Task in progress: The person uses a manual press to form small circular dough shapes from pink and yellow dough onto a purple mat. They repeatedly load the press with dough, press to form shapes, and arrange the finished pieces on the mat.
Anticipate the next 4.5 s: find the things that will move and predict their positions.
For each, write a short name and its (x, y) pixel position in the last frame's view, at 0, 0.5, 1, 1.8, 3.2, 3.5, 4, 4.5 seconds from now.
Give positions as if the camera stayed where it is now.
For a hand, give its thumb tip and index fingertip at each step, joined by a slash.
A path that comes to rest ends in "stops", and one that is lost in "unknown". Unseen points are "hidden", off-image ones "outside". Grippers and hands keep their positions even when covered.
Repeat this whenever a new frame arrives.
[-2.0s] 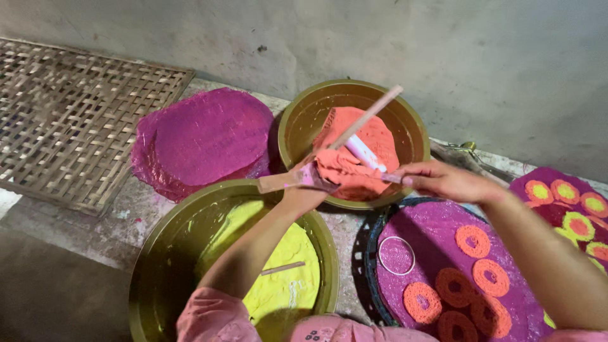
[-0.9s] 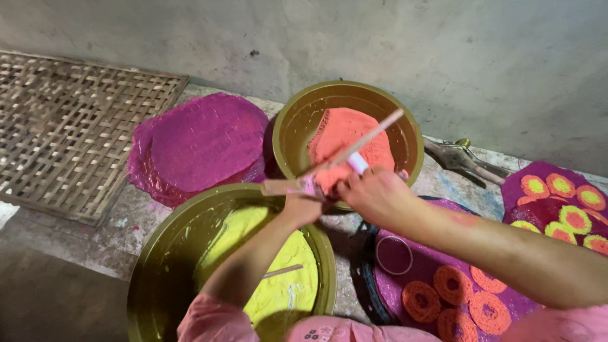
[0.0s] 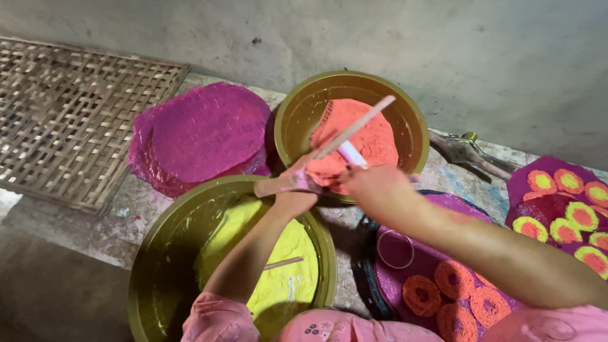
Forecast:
pink-stained wooden dough press: (313, 171) (298, 142) (302, 141) (306, 184) (291, 149) (299, 150) (318, 145) (352, 265)
knife with pink dough residue: (346, 180) (338, 189) (338, 186) (351, 192) (323, 201) (332, 182) (347, 165) (347, 165)
left hand: (328, 175)/(329, 158) (307, 152)/(296, 125) (313, 151)/(281, 115) (317, 197)/(315, 178) (303, 165)/(294, 136) (312, 166)/(289, 134) (314, 185)/(323, 175) (353, 278)/(345, 255)
right hand: (358, 186)/(347, 177) (345, 197)/(339, 180) (346, 195)/(340, 181) (398, 207)/(389, 195) (347, 217)/(338, 195) (347, 200)/(341, 181) (373, 140)/(392, 93) (404, 289)/(390, 272)

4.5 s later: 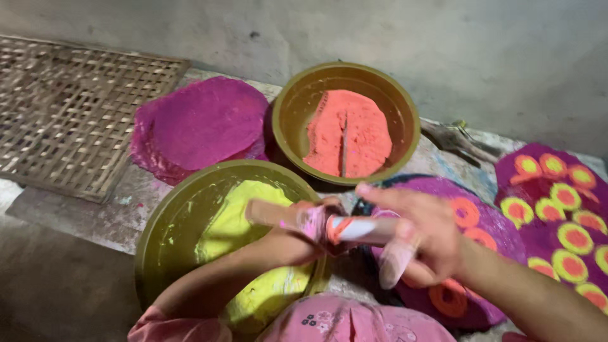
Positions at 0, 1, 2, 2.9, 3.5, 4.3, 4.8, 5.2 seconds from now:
pink-stained wooden dough press: (347, 230) (525, 287) (559, 304) (470, 308) (459, 277) (449, 268) (430, 266) (515, 276)
white plastic ring mold: (388, 231) (388, 231) (400, 278) (410, 278) stops
left hand: (348, 247)/(340, 227) (408, 197)/(398, 178) (403, 300)/(394, 249) (406, 240)/(444, 221) (390, 225)/(401, 213) (381, 213)/(392, 212) (367, 207)/(376, 210) (414, 259)/(414, 229)
right hand: (393, 243)/(380, 226) outside/(494, 304) outside/(509, 319) (537, 339)/(469, 341) (505, 294)/(483, 318) (481, 288)/(485, 324) (458, 291)/(465, 328) (561, 309)/(523, 316)

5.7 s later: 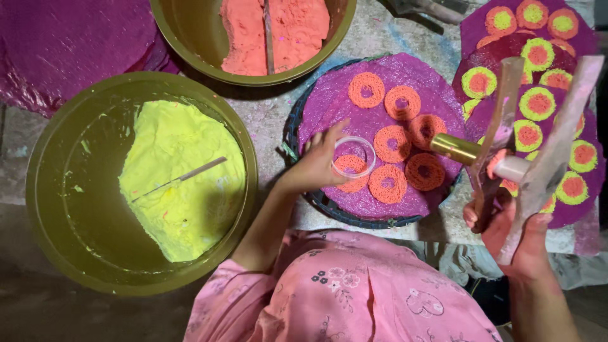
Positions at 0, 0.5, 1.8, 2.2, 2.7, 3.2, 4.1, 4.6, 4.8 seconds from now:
pink-stained wooden dough press: (508, 166) (522, 172) (393, 137) (369, 133) (364, 122) (380, 115) (431, 19) (386, 38) (387, 39)
white plastic ring mold: (353, 157) (351, 146) (351, 146) (351, 146) (351, 146) (351, 146) (328, 142) (283, 199) (270, 206)
left hand: (350, 182)/(346, 118) (298, 153)/(292, 124) (301, 80)/(324, 87) (283, 91)/(302, 98) (285, 69)/(301, 81) (302, 67)/(318, 76) (327, 170)/(308, 118) (299, 203)/(263, 176) (284, 200)/(255, 181)
right hand: (552, 214)/(486, 182) (556, 226)/(496, 184) (430, 151)/(420, 185) (398, 145)/(413, 183) (388, 139)/(389, 153) (406, 131)/(410, 136) (438, 48)/(460, 38) (389, 56)/(411, 41) (401, 30)/(417, 13)

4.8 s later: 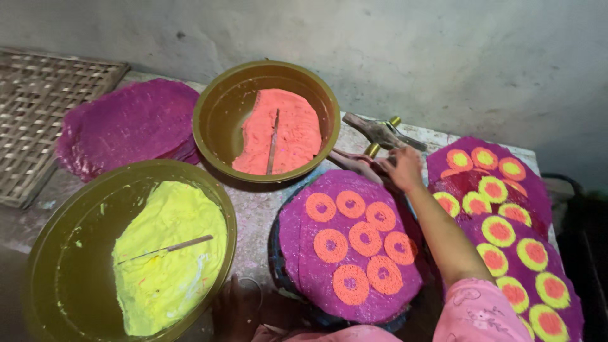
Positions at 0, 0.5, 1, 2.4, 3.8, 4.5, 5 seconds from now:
gray wooden dough press: (382, 133) (382, 133) (420, 137) (336, 260) (385, 266) outside (82, 311)
round dark tray with purple mat: (348, 249) (347, 246) (341, 249) (338, 249) (339, 249) (294, 245) (294, 245)
left hand: (259, 294)/(235, 268) (297, 271)/(280, 245) (288, 273)/(273, 243) (295, 196)/(299, 210) (345, 300)/(337, 251) outside (76, 332)/(106, 302)
right hand: (376, 160)/(390, 150) (406, 140)/(408, 125) (429, 172)/(426, 174) (375, 273)/(379, 297) (416, 301)/(404, 297) outside/(228, 310) (187, 291)/(185, 264)

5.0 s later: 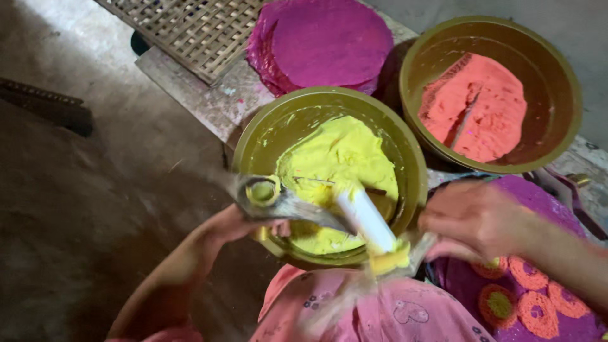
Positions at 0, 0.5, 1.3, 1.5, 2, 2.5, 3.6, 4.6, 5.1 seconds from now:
gray wooden dough press: (318, 223) (262, 156) (261, 166) (272, 164) (320, 171) (309, 162) (291, 154) (283, 118) (303, 129)
knife with yellow dough residue: (328, 182) (336, 186) (358, 246) (386, 239) (346, 175) (327, 169) (316, 163) (331, 155) (338, 192)
left hand: (284, 230)/(301, 213) (276, 174)/(259, 150) (274, 176)/(259, 151) (285, 175)/(267, 149) (326, 190)/(324, 155) (313, 173)/(308, 138) (300, 168)/(285, 119) (292, 142)/(273, 102) (302, 165)/(311, 149)
right hand: (427, 257)/(426, 229) (348, 196)/(346, 181) (383, 265)/(346, 238) (406, 240)/(387, 233) (368, 184)/(365, 178) (363, 184)/(351, 171) (365, 174)/(343, 158) (341, 165)/(336, 141) (357, 167)/(359, 123)

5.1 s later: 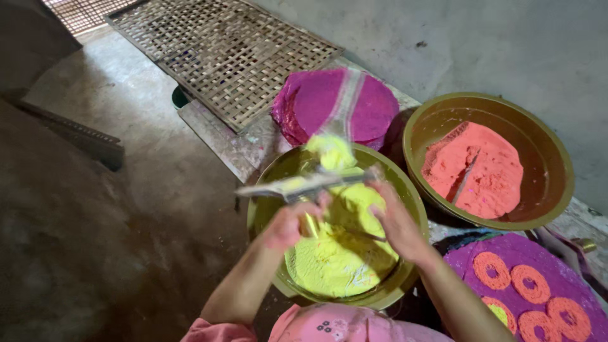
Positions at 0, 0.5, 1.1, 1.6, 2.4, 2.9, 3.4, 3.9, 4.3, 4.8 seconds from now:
gray wooden dough press: (321, 176) (346, 250) (400, 261) outside outside outside outside outside outside outside
round dark tray with purple mat: (518, 299) (518, 299) (518, 299) (506, 325) (525, 323) stops
left hand: (318, 207)/(326, 194) (344, 268)/(344, 240) (384, 278)/(395, 248) (424, 335)/(406, 283) (517, 308)/(515, 272) (522, 285)/(548, 288) (512, 268)/(530, 280) (575, 304)/(598, 312) (562, 302)/(575, 313) (559, 255)/(575, 266)
right hand: (366, 210)/(369, 173) (400, 264)/(393, 228) outside/(416, 306) outside outside outside outside outside outside outside

